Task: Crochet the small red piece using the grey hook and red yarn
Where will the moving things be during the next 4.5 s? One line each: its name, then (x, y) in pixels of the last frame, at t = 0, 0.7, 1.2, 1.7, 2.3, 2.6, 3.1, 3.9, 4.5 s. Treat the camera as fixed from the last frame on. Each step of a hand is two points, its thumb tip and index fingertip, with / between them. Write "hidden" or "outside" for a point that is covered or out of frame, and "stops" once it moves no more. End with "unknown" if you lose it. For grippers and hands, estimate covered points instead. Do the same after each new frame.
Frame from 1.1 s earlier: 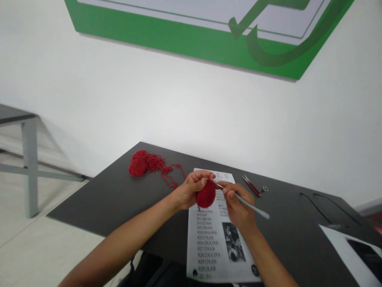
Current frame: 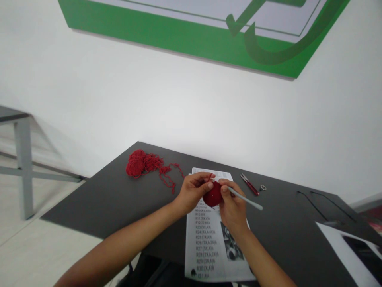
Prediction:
grey crochet hook: (238, 195) (249, 188) (250, 198) (225, 208) (242, 200) (230, 213) (236, 211) (230, 205) (238, 189)
small red crochet piece: (213, 195) (214, 195) (212, 193) (213, 191) (212, 192) (212, 186) (208, 188) (204, 176) (211, 185)
left hand: (216, 185)/(215, 178) (217, 188)/(216, 180) (217, 190)/(218, 181) (217, 188)/(218, 175) (218, 191)/(219, 177) (219, 192)/(219, 174) (216, 187)/(215, 172) (207, 176)/(212, 170) (214, 184)/(212, 177)
right hand: (223, 186)/(220, 184) (233, 184)/(227, 186) (225, 188)/(221, 190) (216, 193)/(211, 187) (221, 185)/(217, 188) (219, 190)/(214, 185) (219, 191)/(215, 188) (215, 191)/(213, 186) (226, 180)/(220, 181)

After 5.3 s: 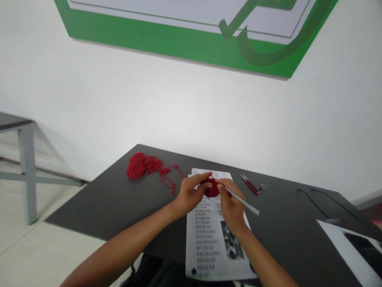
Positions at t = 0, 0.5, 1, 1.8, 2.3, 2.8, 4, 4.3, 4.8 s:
grey crochet hook: (238, 199) (231, 209) (230, 209) (236, 205) (233, 210) (238, 198) (235, 193) (236, 197) (234, 207)
small red crochet piece: (211, 188) (209, 190) (211, 188) (211, 190) (214, 188) (209, 195) (202, 195) (200, 193) (199, 192)
left hand: (212, 184)/(212, 174) (212, 184)/(212, 171) (208, 181)/(212, 174) (213, 186)/(212, 169) (211, 188)/(214, 172) (214, 193)/(215, 170) (205, 188)/(213, 170) (201, 184)/(211, 170) (198, 183)/(210, 170)
right hand: (219, 184)/(214, 183) (215, 189)/(209, 185) (218, 189)/(212, 186) (218, 187)/(212, 185) (221, 188)/(216, 183) (219, 189)/(215, 189) (227, 185)/(223, 192) (225, 189)/(221, 193) (219, 196)/(216, 198)

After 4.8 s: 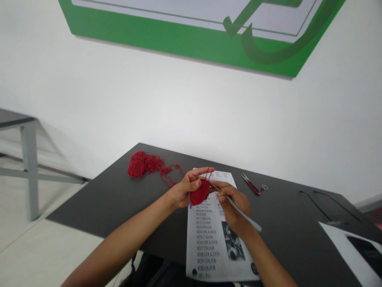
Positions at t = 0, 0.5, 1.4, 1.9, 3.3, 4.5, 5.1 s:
grey crochet hook: (236, 207) (233, 194) (238, 200) (233, 191) (195, 154) (214, 177) (203, 162)
small red crochet piece: (200, 192) (201, 195) (214, 192) (214, 192) (190, 168) (201, 185) (193, 171)
left hand: (200, 183)/(211, 170) (199, 183)/(211, 174) (218, 192)/(218, 172) (218, 186)/(218, 179) (185, 156)/(185, 162) (197, 168)/(198, 173) (190, 160)/(190, 166)
right hand: (221, 197)/(217, 198) (228, 187)/(225, 193) (221, 186)/(217, 185) (219, 183)/(218, 181) (209, 201)/(209, 211) (204, 188)/(202, 192) (213, 184)/(214, 176)

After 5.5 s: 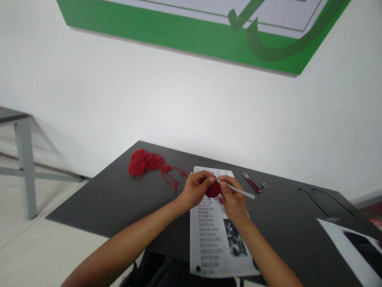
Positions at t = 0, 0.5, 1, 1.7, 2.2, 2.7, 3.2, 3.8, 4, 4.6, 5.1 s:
grey crochet hook: (235, 189) (238, 191) (239, 191) (245, 185) (251, 183) (255, 183) (255, 193) (235, 211) (244, 203) (239, 197) (242, 197)
small red crochet piece: (213, 189) (215, 192) (215, 194) (218, 195) (218, 194) (217, 193) (215, 190) (217, 190) (212, 188) (206, 176) (213, 186)
left hand: (216, 178)/(215, 178) (220, 185)/(218, 166) (218, 186)/(219, 167) (221, 190)/(220, 166) (222, 190)/(222, 167) (221, 190)/(223, 169) (219, 189)/(222, 170) (217, 180)/(218, 170) (216, 180)/(215, 166) (211, 173)/(210, 162) (216, 181)/(215, 169)
right hand: (223, 183)/(219, 179) (222, 184)/(217, 182) (226, 184)/(223, 182) (233, 182)/(225, 181) (240, 181)/(231, 182) (239, 183)/(233, 183) (231, 187)/(226, 187) (222, 189)/(218, 184) (225, 190)/(219, 186) (230, 186)/(222, 186) (224, 187)/(222, 183)

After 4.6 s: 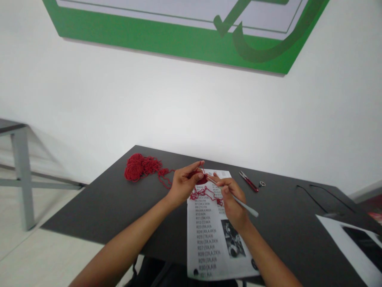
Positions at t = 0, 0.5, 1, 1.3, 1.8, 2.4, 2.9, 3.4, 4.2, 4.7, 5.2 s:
grey crochet hook: (234, 197) (236, 197) (229, 211) (234, 202) (238, 199) (238, 195) (237, 201) (235, 195) (237, 201) (230, 192) (234, 198)
small red crochet piece: (201, 178) (208, 188) (210, 191) (205, 195) (205, 196) (202, 195) (202, 192) (200, 194) (199, 194) (200, 197) (210, 195)
left hand: (205, 174)/(204, 163) (211, 183)/(210, 170) (211, 183)/(212, 172) (210, 185)/(212, 173) (209, 191)/(214, 174) (204, 187)/(210, 172) (204, 186)/(208, 171) (201, 183)/(207, 173) (200, 184)/(206, 174) (201, 186)/(207, 178) (215, 196)/(216, 176)
right hand: (224, 187)/(217, 187) (218, 187)/(217, 184) (214, 193)/(214, 187) (213, 193)/(214, 193) (216, 193)/(217, 193) (221, 190)/(219, 190) (218, 191)/(217, 192) (223, 188)/(220, 190) (220, 192)/(219, 194) (225, 184)/(222, 189) (216, 188)/(218, 187)

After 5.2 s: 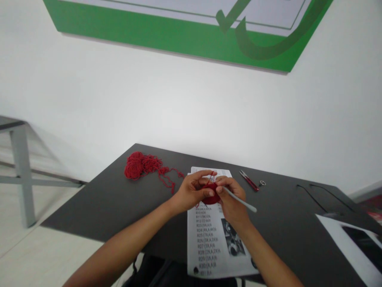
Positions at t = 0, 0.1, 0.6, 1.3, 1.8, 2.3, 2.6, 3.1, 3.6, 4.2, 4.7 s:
grey crochet hook: (235, 197) (236, 197) (235, 194) (247, 184) (250, 189) (249, 197) (241, 206) (232, 214) (233, 200) (237, 187) (234, 208)
small red crochet piece: (211, 194) (211, 193) (210, 192) (212, 194) (211, 193) (209, 190) (208, 190) (211, 190) (203, 179) (206, 182) (209, 187)
left hand: (216, 195)/(217, 175) (216, 193)/(216, 173) (213, 187)/(213, 170) (215, 190)/(215, 171) (216, 189)/(215, 172) (215, 187)/(215, 172) (214, 185)/(213, 171) (214, 182)/(214, 172) (208, 175)/(206, 161) (209, 177)/(205, 159) (212, 184)/(211, 167)
right hand: (217, 187)/(218, 186) (217, 187)/(219, 186) (218, 186)/(218, 184) (233, 182)/(226, 185) (230, 184)/(225, 187) (224, 188)/(220, 189) (216, 191)/(213, 190) (216, 189)/(212, 185) (214, 186)/(212, 187) (227, 179)/(221, 184) (216, 186)/(211, 182)

